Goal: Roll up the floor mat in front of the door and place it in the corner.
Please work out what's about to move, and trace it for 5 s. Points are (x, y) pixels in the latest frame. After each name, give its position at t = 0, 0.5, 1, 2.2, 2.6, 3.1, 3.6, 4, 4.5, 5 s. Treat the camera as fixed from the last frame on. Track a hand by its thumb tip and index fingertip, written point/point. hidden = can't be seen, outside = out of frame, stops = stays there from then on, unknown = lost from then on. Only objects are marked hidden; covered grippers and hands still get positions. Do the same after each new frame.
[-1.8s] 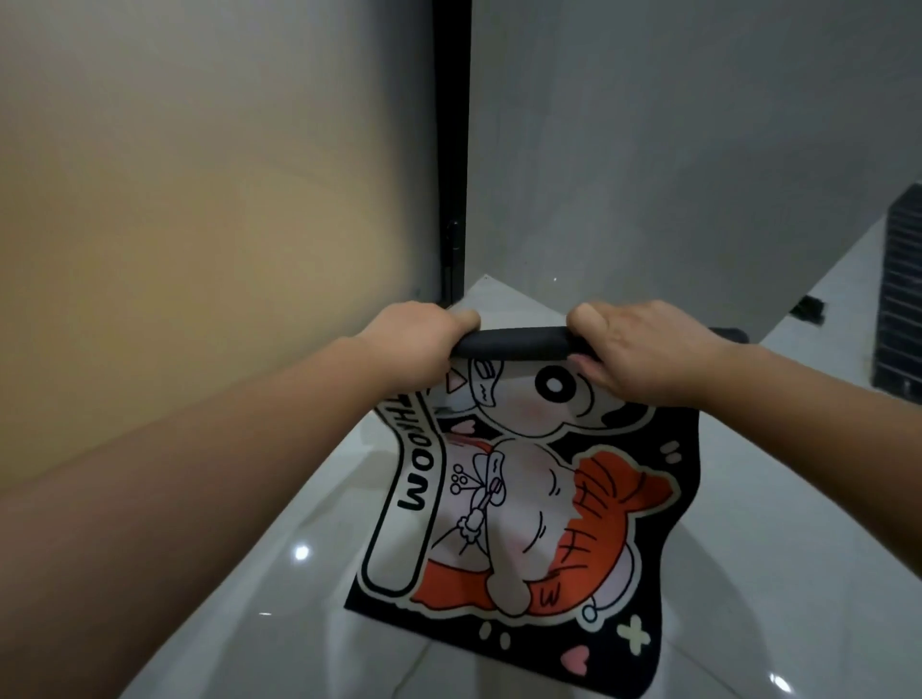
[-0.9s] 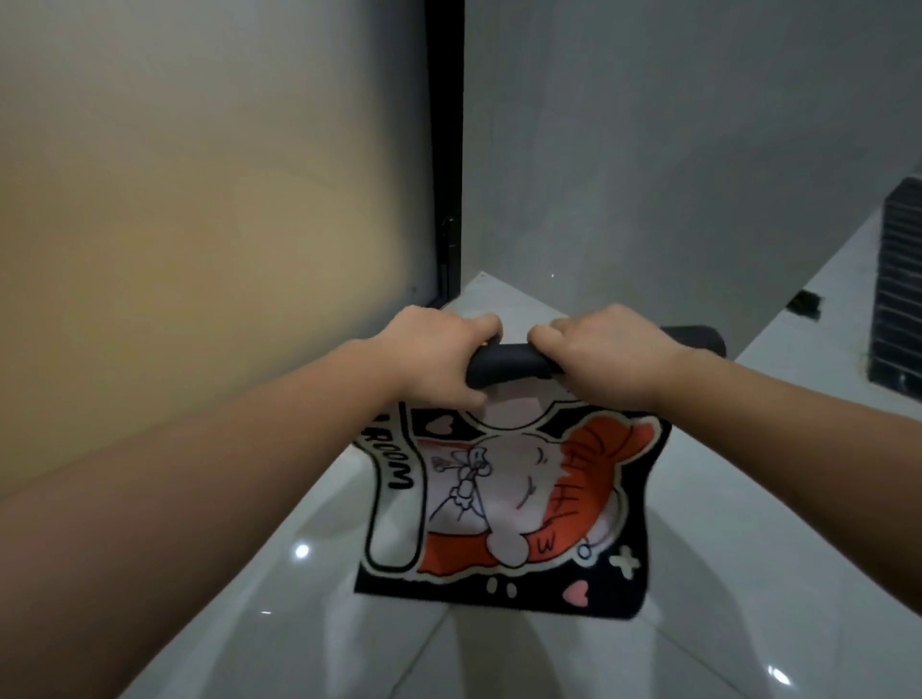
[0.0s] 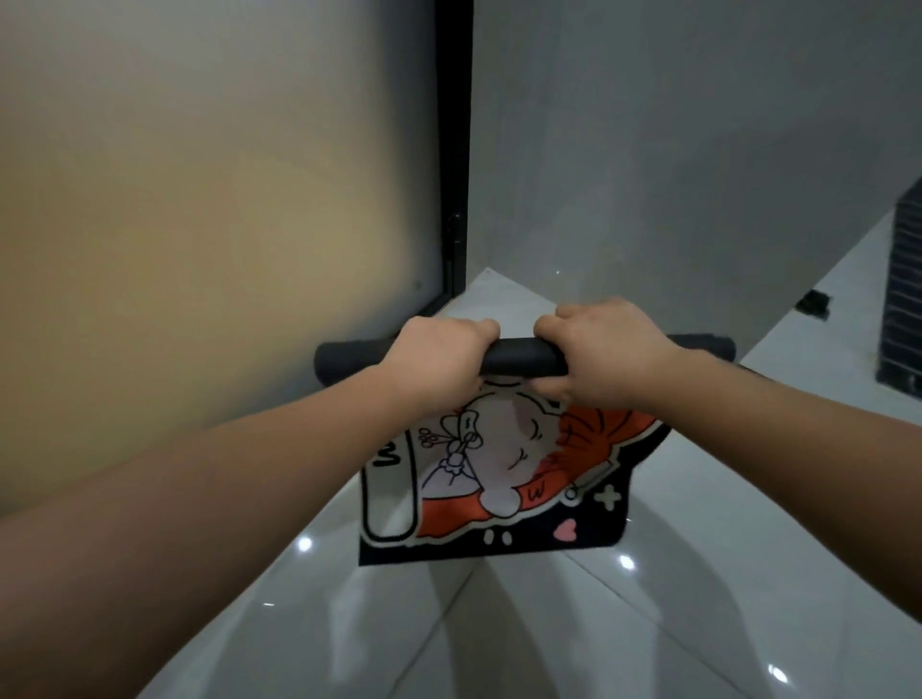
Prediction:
black cartoon bathroom mat: (511, 411) (516, 392) (519, 387) (545, 373) (549, 371) (534, 363) (522, 357) (529, 358) (533, 360) (532, 366)
left hand: (481, 361)/(486, 344) (477, 379)/(487, 354) (494, 388)/(501, 352) (512, 397)/(522, 362) (527, 388)/(525, 331) (508, 378)/(506, 336) (492, 368)/(503, 333) (495, 386)/(498, 357) (498, 388)/(505, 355) (495, 393)/(504, 352)
right hand: (534, 376)/(548, 346) (541, 359)/(548, 340) (551, 356)/(550, 340) (572, 361)/(564, 345) (572, 366)/(567, 342) (577, 379)/(568, 356) (564, 387)/(562, 355) (561, 370)/(563, 335) (557, 375)/(568, 339) (576, 376)/(572, 357)

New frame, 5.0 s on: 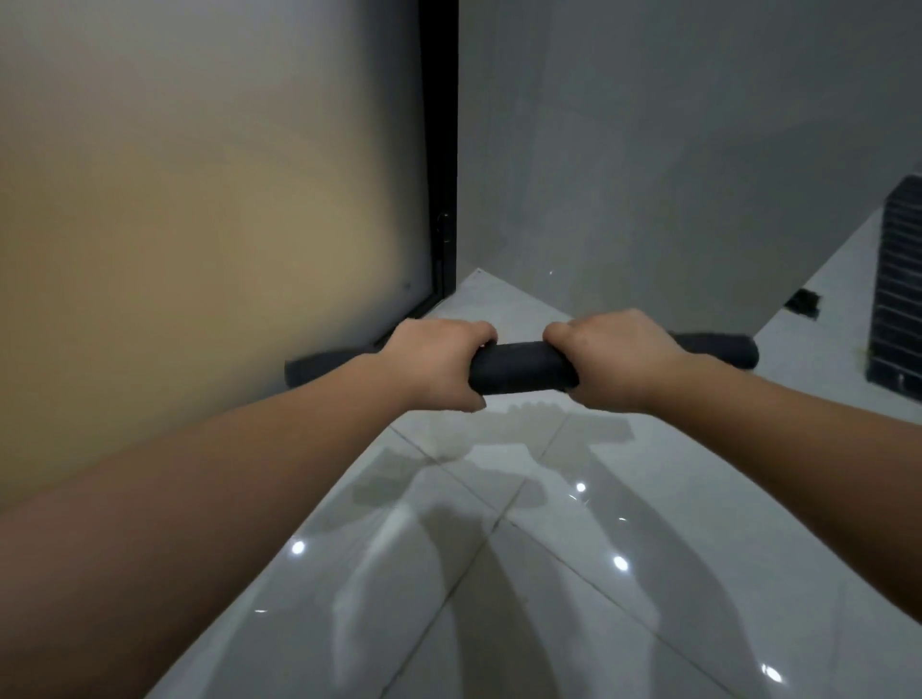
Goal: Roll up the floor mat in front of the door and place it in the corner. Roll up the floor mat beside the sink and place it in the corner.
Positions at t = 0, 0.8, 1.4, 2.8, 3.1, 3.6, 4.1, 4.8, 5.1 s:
black cartoon bathroom mat: (519, 366) (520, 282) (497, 345) (438, 340) (351, 376) outside outside hidden outside
left hand: (481, 393)/(490, 352) (504, 237)/(451, 230) (537, 354)/(498, 301) (466, 366)/(443, 312) (379, 414)/(362, 360) outside outside outside outside
right hand: (564, 376)/(559, 357) (512, 354)/(533, 322) (499, 291)/(516, 223) (500, 258)/(495, 144) (432, 307)/(387, 244) (107, 509)/(59, 472) outside outside outside

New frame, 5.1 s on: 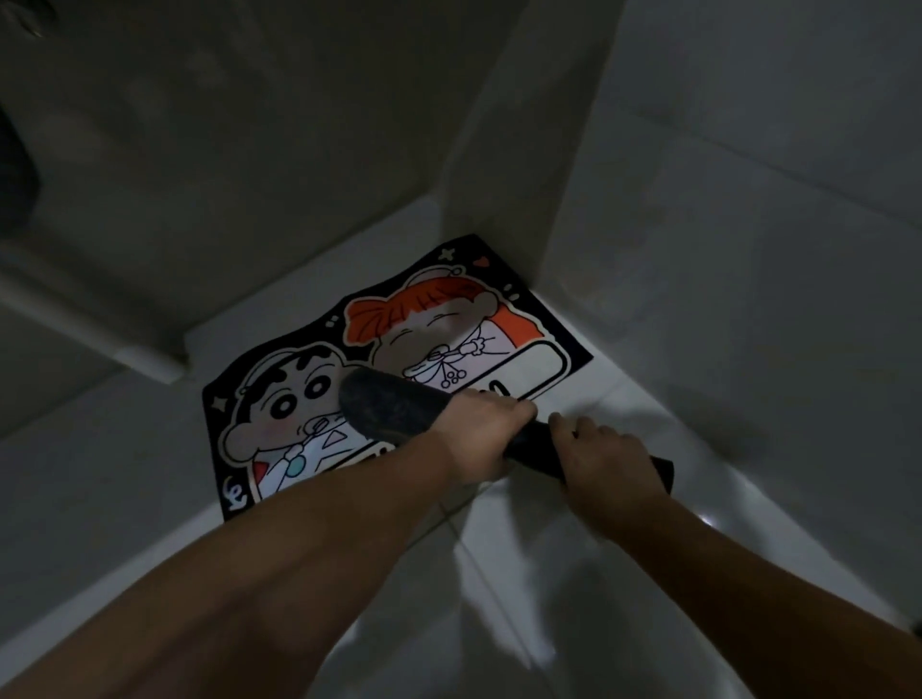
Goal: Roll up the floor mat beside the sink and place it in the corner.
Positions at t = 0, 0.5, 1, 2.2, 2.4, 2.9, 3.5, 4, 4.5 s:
black cartoon bathroom mat: (504, 437) (470, 409) (453, 418) (541, 268) (532, 257) (528, 267) (521, 270) (523, 283) (498, 294)
black cartoon bathroom mat: (382, 368) (378, 386) (381, 393) (367, 442) stops
left hand: (509, 456)/(519, 426) (370, 467)/(370, 440) (388, 484)/(390, 469) (541, 313)/(524, 314) (536, 299)/(506, 300) (533, 308)/(502, 308) (537, 327)/(506, 316) (538, 331)/(500, 320) (490, 374)/(475, 358)
right hand: (568, 471)/(560, 421) (565, 430)/(565, 406) (567, 433)/(569, 408) (579, 395)/(564, 330) (561, 367)/(555, 312) (566, 360)/(556, 321) (564, 372)/(551, 327) (555, 383)/(567, 329) (547, 393)/(563, 336)

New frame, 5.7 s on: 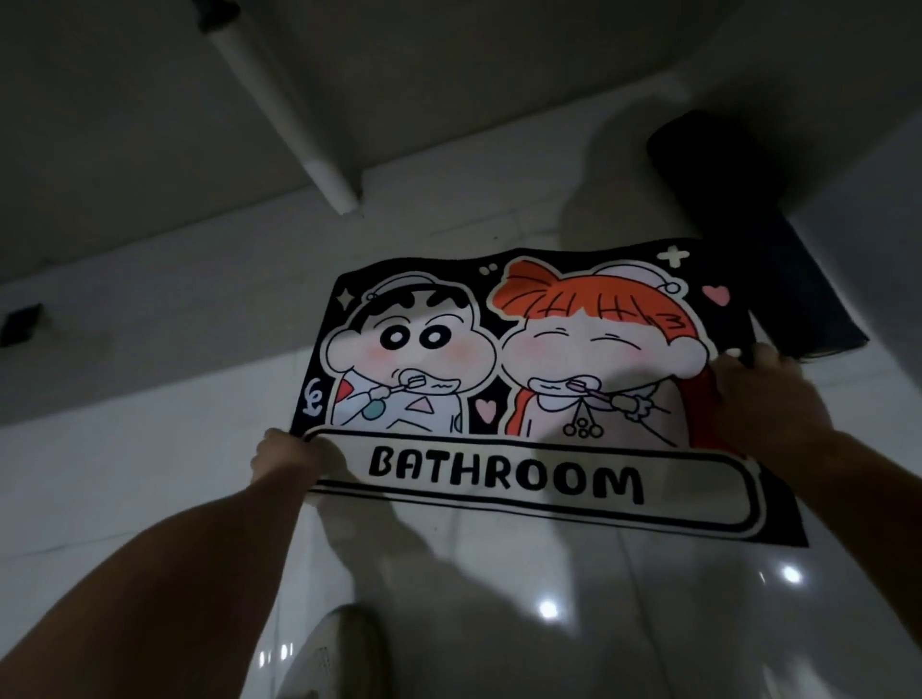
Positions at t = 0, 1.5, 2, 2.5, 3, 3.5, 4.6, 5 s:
black cartoon bathroom mat: (519, 382) (918, 626) (854, 690) outside (864, 652) (884, 666) (895, 610) (820, 532)
left hand: (314, 449)/(291, 452) (858, 259)/outside (797, 317)/(837, 298) (758, 311)/(888, 234) (697, 309)/(761, 308) (716, 404)/(825, 322) (795, 412)/(883, 301) (797, 365)/(868, 297)
right hand: (714, 389)/(729, 374) outside outside outside outside outside outside outside

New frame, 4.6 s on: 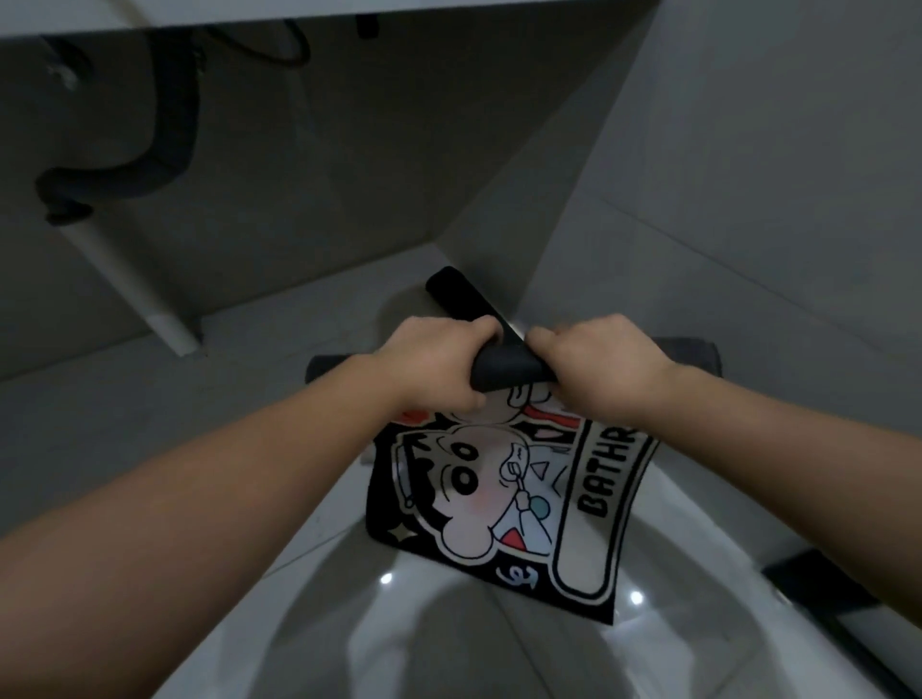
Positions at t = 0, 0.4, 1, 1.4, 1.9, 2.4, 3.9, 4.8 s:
black cartoon bathroom mat: (511, 447) (488, 430) (479, 410) (476, 394) (478, 379) (480, 375) (482, 368) (475, 378)
left hand: (481, 395)/(494, 347) (480, 378)/(493, 347) (483, 379)/(492, 338) (472, 364)/(482, 336) (472, 360)/(485, 325) (461, 359)/(481, 328) (464, 381)/(477, 342) (485, 390)/(488, 356)
right hand: (550, 367)/(542, 350) (545, 387)/(539, 370) (531, 383)/(530, 358) (532, 391)/(525, 360) (533, 385)/(523, 348) (532, 391)/(524, 353) (541, 396)/(532, 359) (540, 403)/(527, 361)

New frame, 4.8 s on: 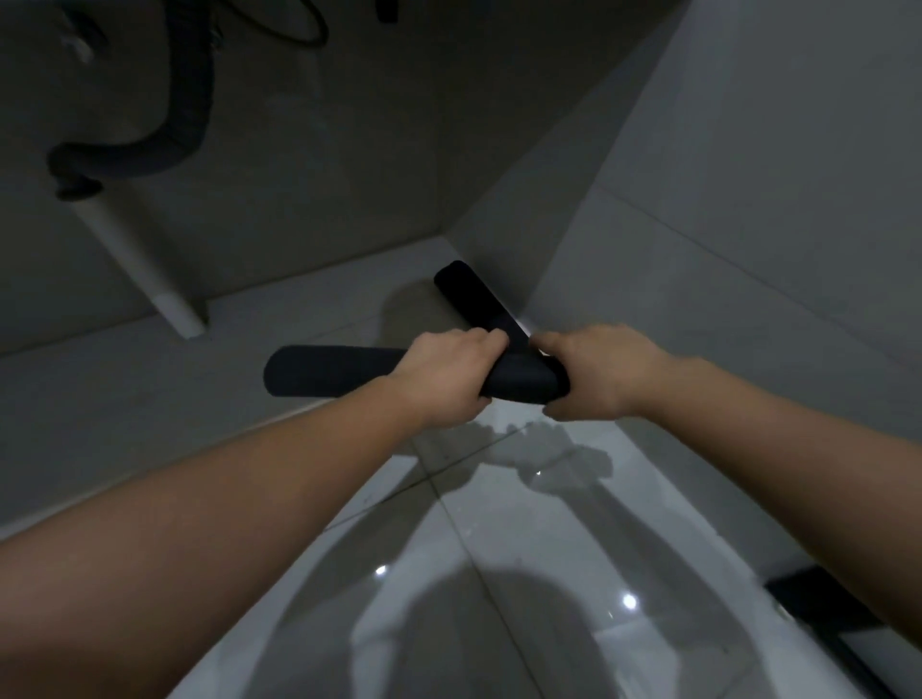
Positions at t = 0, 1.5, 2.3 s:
black cartoon bathroom mat: (483, 375) (491, 326) (467, 335)
left hand: (492, 387)/(497, 353) (508, 348)/(491, 335) (481, 354)/(470, 356)
right hand: (548, 403)/(537, 359) (536, 398)/(533, 359) (502, 394)/(497, 374)

